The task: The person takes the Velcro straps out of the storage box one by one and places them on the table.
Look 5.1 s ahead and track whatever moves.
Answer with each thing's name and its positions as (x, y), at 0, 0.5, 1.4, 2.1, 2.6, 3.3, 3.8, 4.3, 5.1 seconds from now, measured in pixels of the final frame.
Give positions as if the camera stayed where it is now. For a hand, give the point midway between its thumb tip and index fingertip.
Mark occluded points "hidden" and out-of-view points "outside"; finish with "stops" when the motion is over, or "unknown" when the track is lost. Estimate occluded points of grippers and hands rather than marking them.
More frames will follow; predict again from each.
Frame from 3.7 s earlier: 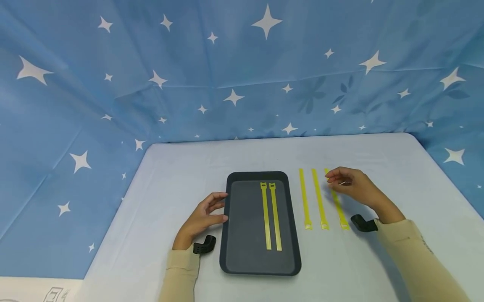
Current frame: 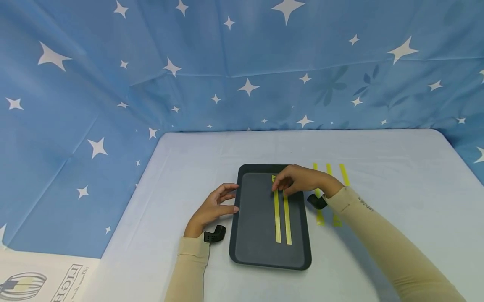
yellow Velcro strap: (277, 209) (277, 209) (273, 207) (263, 187) (273, 173) (288, 172) (299, 175) (309, 178) (330, 180)
right hand: (281, 194) (277, 196) (278, 196) (277, 188) (281, 182) (292, 175) (303, 175) (314, 178) (335, 180)

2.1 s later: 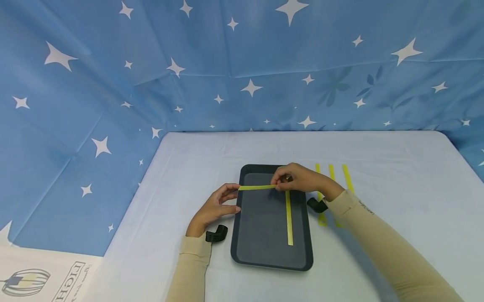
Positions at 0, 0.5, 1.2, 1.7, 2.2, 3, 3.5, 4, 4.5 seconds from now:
yellow Velcro strap: (265, 187) (275, 174) (291, 173) (301, 176) (312, 178) (333, 181) (349, 184) (362, 190) (368, 197)
right hand: (279, 188) (284, 183) (294, 175) (306, 176) (316, 179) (338, 181) (354, 184) (367, 189) (372, 193)

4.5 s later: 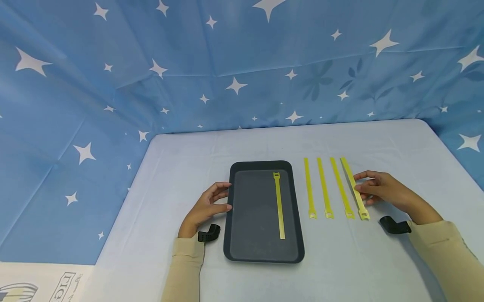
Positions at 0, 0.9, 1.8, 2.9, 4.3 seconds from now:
right hand: (358, 183) (362, 183) (348, 172) (320, 168) (290, 171)

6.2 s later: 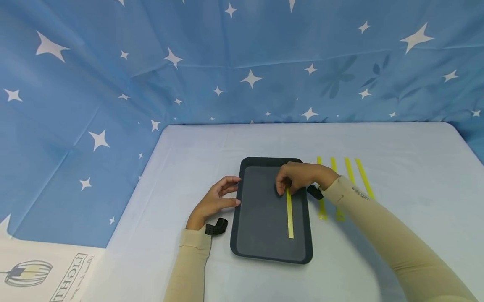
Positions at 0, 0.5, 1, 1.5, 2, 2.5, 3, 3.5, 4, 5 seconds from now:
yellow Velcro strap: (290, 204) (284, 203) (278, 190) (285, 181) (284, 171) (291, 173) (299, 176) (310, 178) (325, 179) (349, 179)
right hand: (290, 195) (291, 196) (283, 187) (284, 180) (289, 177) (294, 174) (303, 175) (314, 177) (329, 176) (353, 175)

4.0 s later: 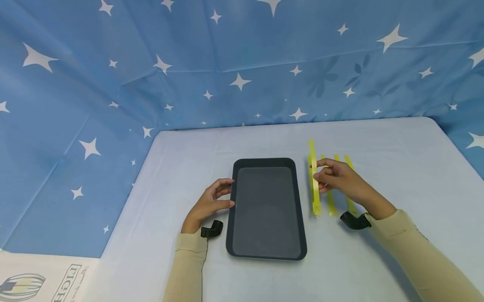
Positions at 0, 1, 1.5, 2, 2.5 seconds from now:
yellow Velcro strap: (315, 176) (337, 175) (349, 176) (362, 177) (371, 181)
right hand: (318, 173) (341, 171) (354, 171) (365, 173) (374, 178)

